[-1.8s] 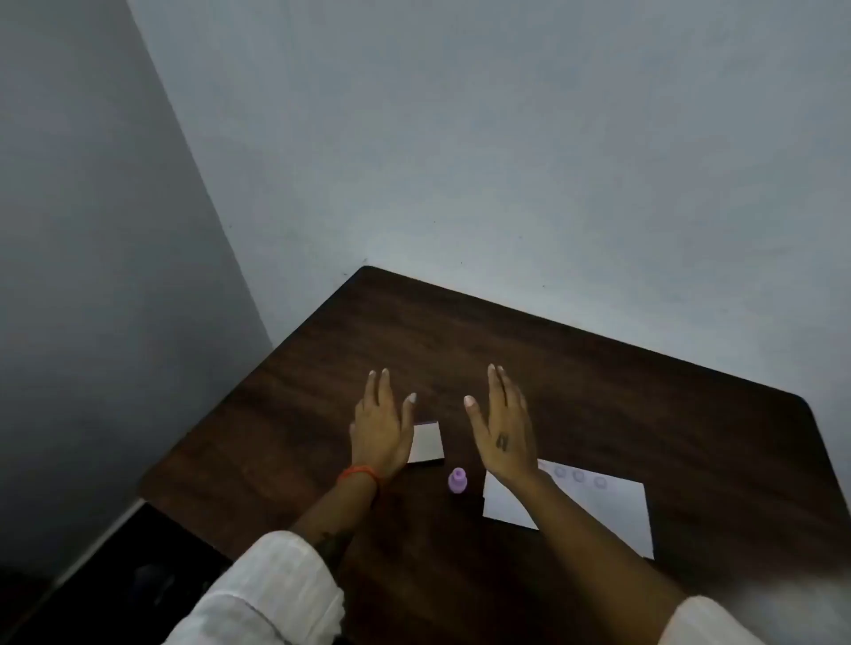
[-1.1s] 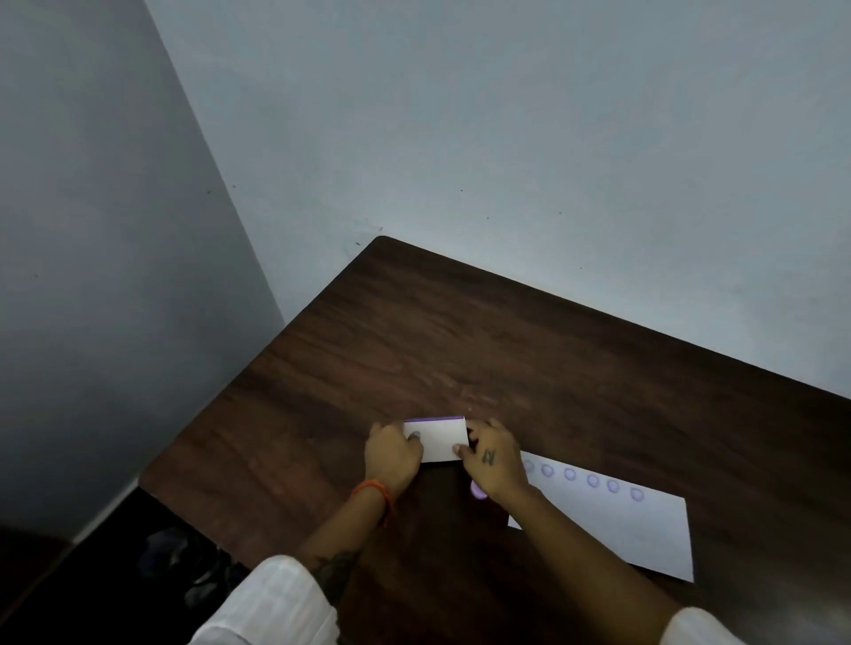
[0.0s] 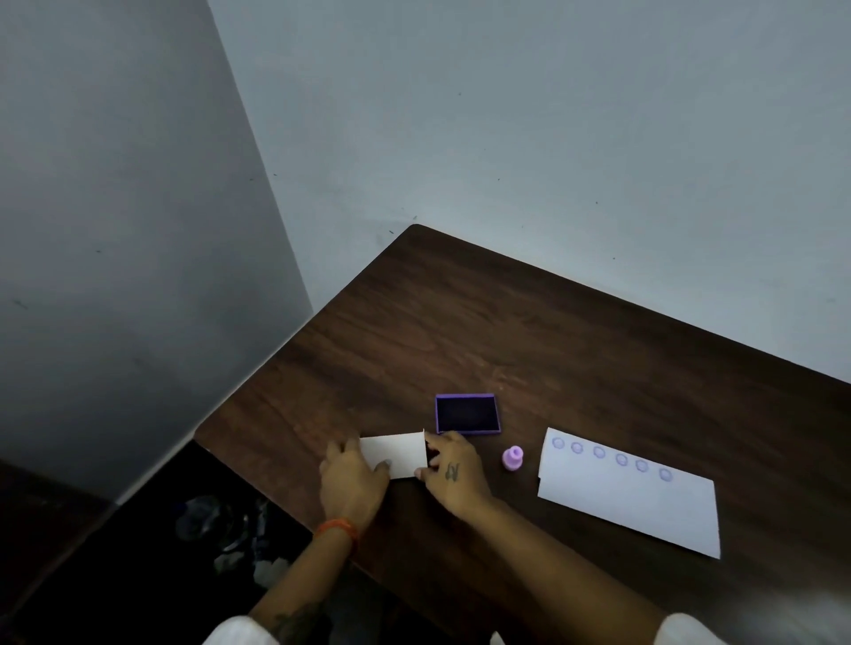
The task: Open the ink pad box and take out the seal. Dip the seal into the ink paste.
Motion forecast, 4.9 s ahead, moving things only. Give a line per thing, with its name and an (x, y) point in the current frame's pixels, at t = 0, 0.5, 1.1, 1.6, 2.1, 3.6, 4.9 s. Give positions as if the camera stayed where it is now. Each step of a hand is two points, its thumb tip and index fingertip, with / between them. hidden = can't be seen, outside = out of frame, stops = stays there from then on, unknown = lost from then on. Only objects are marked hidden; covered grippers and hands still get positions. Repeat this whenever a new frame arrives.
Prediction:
small purple seal stamp: (513, 455) (513, 455) (518, 454) (522, 450) (527, 450) (512, 404) (453, 406)
left hand: (387, 457)/(352, 429) (496, 470)/(486, 410) (515, 467)/(514, 449) (514, 463)/(514, 444) (520, 467)/(519, 445) (457, 435)/(441, 376) (454, 432)/(441, 383)
right hand: (416, 470)/(424, 425) (499, 443)/(508, 415) (511, 453)/(510, 449) (518, 447)/(515, 438) (518, 447)/(519, 441) (512, 412)/(509, 396) (459, 401)/(448, 392)

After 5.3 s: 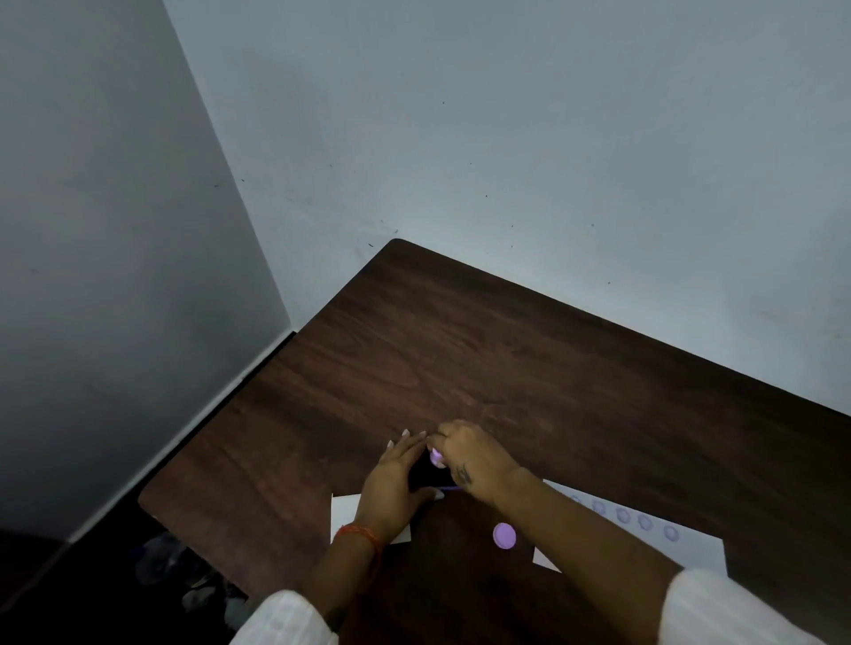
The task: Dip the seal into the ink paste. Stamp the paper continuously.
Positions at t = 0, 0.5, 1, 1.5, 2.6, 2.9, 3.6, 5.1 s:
small purple seal stamp: (437, 457) (454, 462) (451, 464) (467, 464) (466, 459) (522, 446) (728, 543) (690, 537)
left hand: (439, 489)/(429, 430) (440, 490)/(427, 430) (440, 488)/(428, 430) (440, 487)/(428, 431) (439, 488)/(427, 430) (447, 494)/(430, 425) (624, 554)/(616, 486) (658, 566)/(646, 501)
right hand: (442, 448)/(433, 438) (457, 453)/(454, 452) (458, 452)/(446, 444) (470, 453)/(464, 443) (472, 452)/(467, 454) (519, 454)/(515, 435) (733, 556)/(713, 536) (683, 543)/(686, 518)

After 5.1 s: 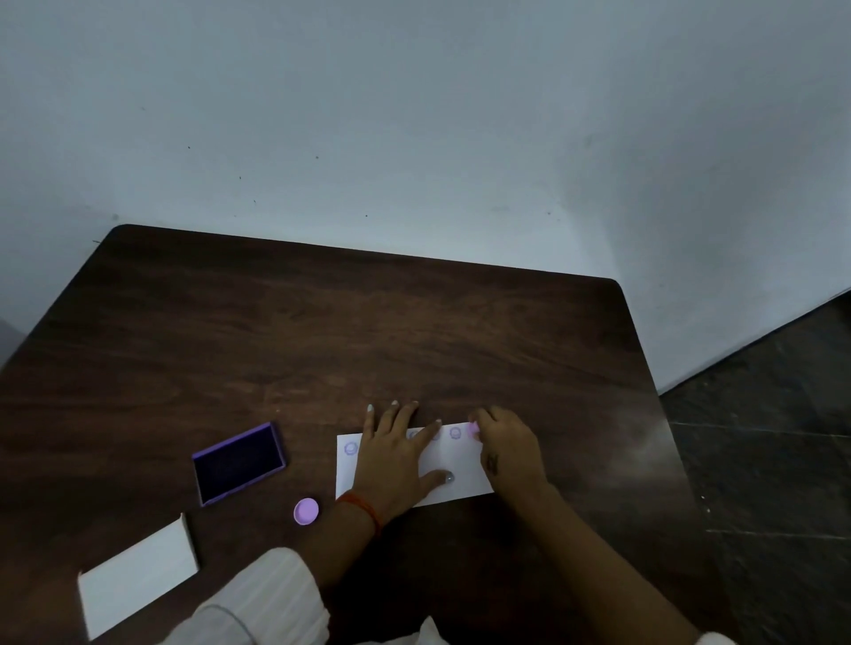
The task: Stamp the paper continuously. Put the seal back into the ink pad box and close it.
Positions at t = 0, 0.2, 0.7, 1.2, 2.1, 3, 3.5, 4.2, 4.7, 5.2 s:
small purple seal stamp: (473, 430) (474, 431) (473, 430) (478, 426) (481, 466) (395, 476) (352, 487) (354, 498) (345, 514) (329, 495)
round purple seal cap: (306, 511) (306, 511) (306, 511) (306, 511) (310, 513) (331, 499) (330, 501) (335, 514) (329, 525) (307, 509)
left hand: (452, 468)/(439, 414) (452, 467)/(439, 414) (453, 467)/(438, 414) (452, 467)/(439, 415) (334, 520)/(316, 468) (354, 508)/(343, 474) (345, 516)/(341, 468) (340, 526)/(335, 494) (338, 537)/(335, 507) (315, 524)/(307, 493)
right hand: (468, 438)/(469, 415) (471, 440)/(469, 415) (475, 444)/(466, 415) (479, 427)/(474, 419) (482, 473)/(475, 465) (391, 485)/(387, 466) (331, 493)/(333, 482) (346, 504)/(345, 494) (339, 512)/(342, 498) (302, 514)/(308, 498)

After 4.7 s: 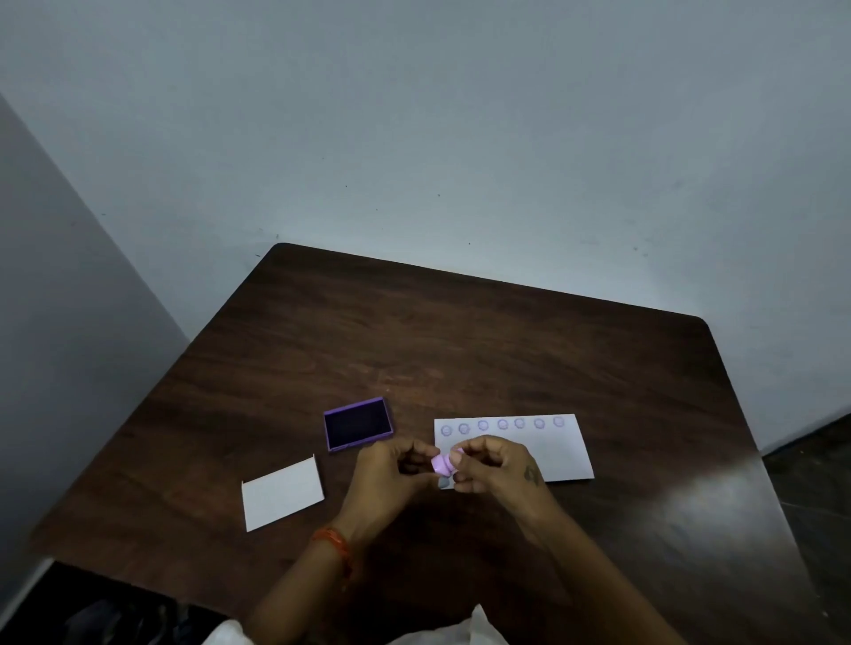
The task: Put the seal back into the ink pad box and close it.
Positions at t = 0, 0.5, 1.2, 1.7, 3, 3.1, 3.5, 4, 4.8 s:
white ink pad lid: (282, 493) (282, 493) (282, 493) (283, 493) (358, 428) (358, 428) (359, 431) (359, 432) (355, 423)
small purple seal stamp: (449, 463) (435, 447) (409, 452) stops
round purple seal cap: (439, 464) (421, 452) (413, 458) stops
left hand: (445, 476)/(443, 454) (427, 462)/(426, 434) (369, 462)/(359, 422) (274, 483)/(230, 461) (350, 433)/(324, 418) (351, 433)/(324, 418) (348, 442)/(325, 422) (339, 441)/(325, 420) (336, 429)/(325, 423)
right hand: (447, 456)/(448, 448) (416, 456)/(420, 445) (389, 445)/(398, 423) (304, 475)/(322, 450) (377, 427)/(386, 406) (377, 428)/(389, 406) (376, 432)/(389, 410) (377, 432)/(388, 411) (373, 424)/(389, 403)

